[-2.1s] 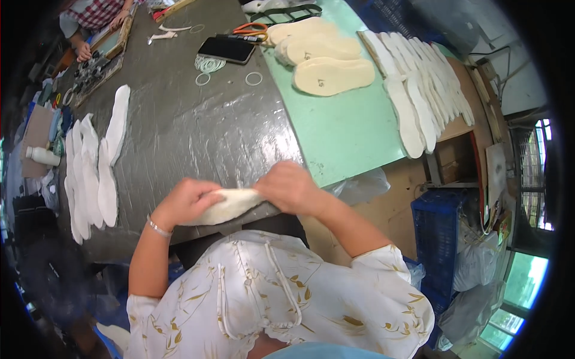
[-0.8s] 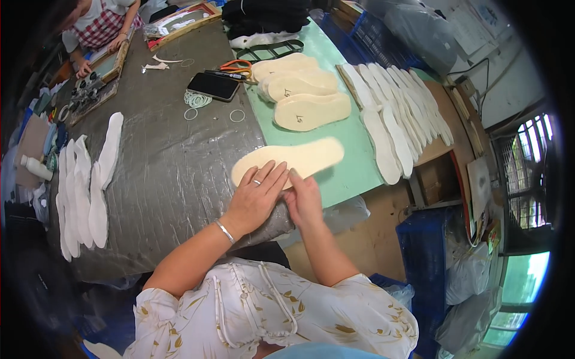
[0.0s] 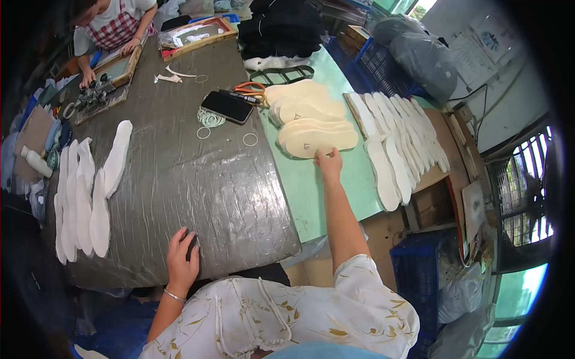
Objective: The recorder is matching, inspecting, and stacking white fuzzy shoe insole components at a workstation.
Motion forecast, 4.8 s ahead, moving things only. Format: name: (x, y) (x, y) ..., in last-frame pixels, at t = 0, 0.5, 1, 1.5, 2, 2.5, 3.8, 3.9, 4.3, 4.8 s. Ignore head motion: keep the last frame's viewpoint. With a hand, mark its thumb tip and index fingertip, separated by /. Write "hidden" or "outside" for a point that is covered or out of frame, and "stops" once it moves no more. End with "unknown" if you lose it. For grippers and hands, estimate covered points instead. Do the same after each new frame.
white fuzzy insole: (100, 215) (100, 215) (102, 214) (88, 215) (154, 222) (167, 224) (210, 213) (210, 213) (208, 217) (218, 222)
white fuzzy insole: (117, 157) (117, 157) (117, 157) (111, 166) (120, 174) (120, 170) (114, 169) (124, 168) stops
left hand: (194, 249)/(191, 236) (144, 252)/(135, 242) (104, 252)/(101, 251) (81, 235)/(80, 234) (179, 261)/(175, 255) (125, 198)/(126, 191) (133, 167)/(130, 160) (137, 191)/(135, 185) (156, 231)/(155, 224) (129, 288)/(125, 283)
right hand: (315, 150)/(322, 148) (330, 152)/(333, 147) (225, 185)/(221, 181) (197, 228)/(196, 223) (191, 245)/(195, 249) (194, 245)/(200, 246) (267, 194)/(270, 199) (266, 194)/(268, 199) (262, 204)/(264, 208) (281, 207)/(281, 211)

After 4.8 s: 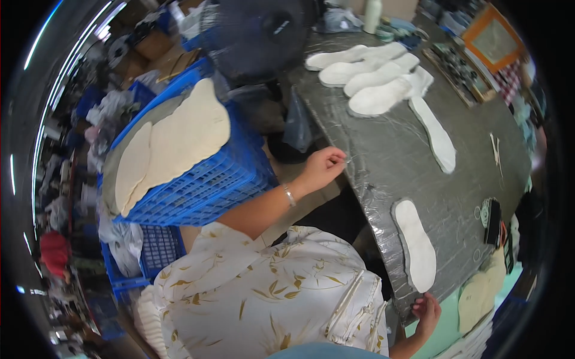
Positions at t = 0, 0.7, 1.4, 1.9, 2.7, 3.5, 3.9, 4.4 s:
cream insole marked 5T: (134, 163) (138, 150) outside (487, 309) (439, 268) (419, 253) stops
left hand: (343, 166)/(344, 159) (141, 168)/(137, 164) (100, 10)/(99, 3) (476, 247)/(507, 193) (400, 199)/(409, 190) (397, 173)/(393, 173) stops
right hand: (430, 298)/(424, 297) (459, 273)/(458, 274) (484, 255)/(494, 243) (499, 283)/(526, 263) (432, 311)/(431, 307) (418, 292)/(413, 289) stops

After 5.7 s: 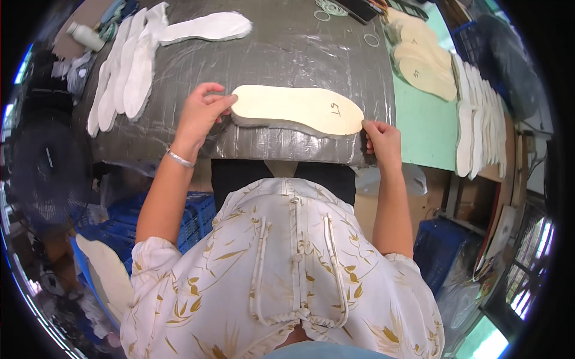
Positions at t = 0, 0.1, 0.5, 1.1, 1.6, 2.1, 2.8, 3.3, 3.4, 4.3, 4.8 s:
white fuzzy insole: (292, 126) (292, 126) (292, 126) (292, 126) (292, 126) (292, 126) (307, 124) (298, 112) (299, 117) (290, 120) (308, 122)
cream insole marked 5T: (298, 108) (299, 106) (300, 104) (300, 106) (301, 105) (303, 105) (301, 107) (302, 118) (303, 122) (288, 122) (311, 123)
left hand: (235, 98)/(225, 90) (236, 98)/(227, 91) (241, 98)/(233, 94) (241, 102)/(235, 100) (243, 102)/(236, 101) (244, 102)/(238, 102) (247, 111)/(240, 104) (235, 122)/(228, 112) (234, 124)/(228, 115) (246, 115)/(233, 80) (298, 126)/(299, 116)
right hand: (365, 122)/(364, 127) (366, 121)/(366, 126) (368, 120)/(369, 126) (369, 119)/(370, 125) (370, 119)/(370, 124) (370, 120)/(371, 125) (368, 122)/(368, 129) (368, 139)/(370, 136) (369, 141)/(375, 134) (356, 141)/(357, 131) (322, 139)/(325, 111)

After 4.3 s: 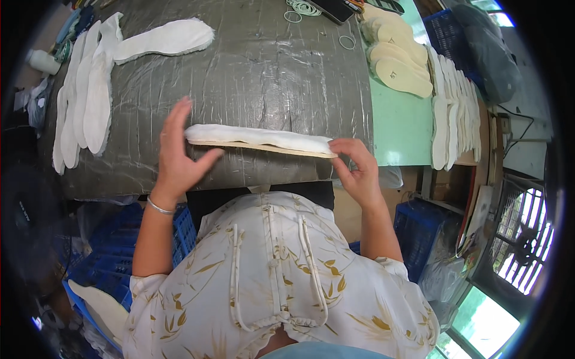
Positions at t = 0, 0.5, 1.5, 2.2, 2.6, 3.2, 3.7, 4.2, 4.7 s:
white fuzzy insole: (261, 136) (293, 140) (225, 134) (272, 139) (287, 141) (294, 129) (309, 104) hidden hidden
cream insole marked 5T: (262, 148) (289, 149) (231, 140) (270, 146) (280, 149) (290, 138) (304, 124) (333, 107) (338, 112)
left hand: (215, 144)/(198, 108) (273, 152)/(274, 143) (219, 144)/(218, 131) (235, 145)/(237, 137) (258, 143)/(262, 129) (267, 143)/(266, 133) (247, 148)/(248, 139) (272, 128)/(274, 120) (285, 140)/(286, 127)
right hand: (334, 159)/(335, 150) (299, 164)/(302, 136) (264, 144)/(266, 138) (303, 156)/(304, 141) (297, 156)/(296, 140) (326, 151)/(331, 128) (341, 135)/(338, 126) (370, 123)/(367, 113) (368, 123)/(364, 114)

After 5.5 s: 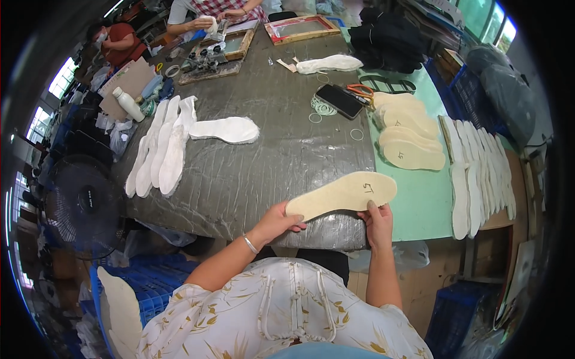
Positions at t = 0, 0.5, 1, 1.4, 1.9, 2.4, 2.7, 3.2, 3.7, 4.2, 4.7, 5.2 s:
white fuzzy insole: (225, 129) (225, 129) (225, 129) (225, 129) (225, 129) (225, 129) (225, 130) (228, 129) (269, 176) (293, 194) stops
cream insole marked 5T: (341, 194) (341, 195) (345, 192) (425, 183) (402, 159) (409, 164) stops
left hand: (302, 217)/(305, 209) (303, 213)/(306, 206) (297, 211)/(295, 195) (300, 212)/(300, 194) (301, 213)/(301, 197) (292, 221)/(293, 201) (251, 228)/(247, 212) (245, 229)/(240, 215) (241, 229)/(237, 214) (210, 230)/(203, 217) (129, 306)/(125, 307) (142, 358)/outside
right hand: (371, 202)/(370, 194) (372, 202)/(372, 194) (373, 201)/(374, 194) (452, 193)/(455, 184) (409, 155)/(401, 146) (330, 159)/(327, 155) (252, 144)/(255, 145) (257, 140)/(259, 141) (305, 207)/(304, 202) (345, 212)/(341, 204) (279, 228)/(269, 227) (280, 222)/(272, 221)

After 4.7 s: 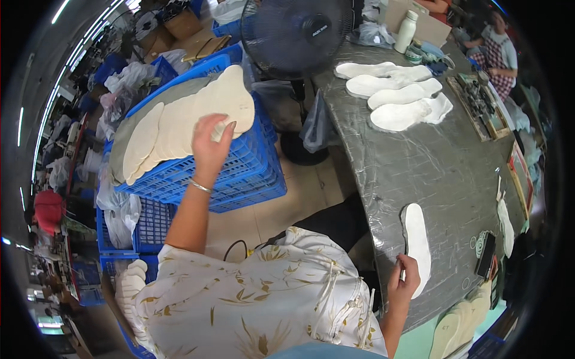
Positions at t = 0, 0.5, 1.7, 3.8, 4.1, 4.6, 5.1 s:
cream insole marked 5T: (143, 141) (146, 134) hidden (423, 258) stops
left hand: (231, 127)/(225, 122) (154, 153)/(144, 142) unknown
right hand: (400, 264)/(401, 256) (403, 260)/(402, 253) (494, 218)/(512, 200) (404, 294)/(398, 291) stops

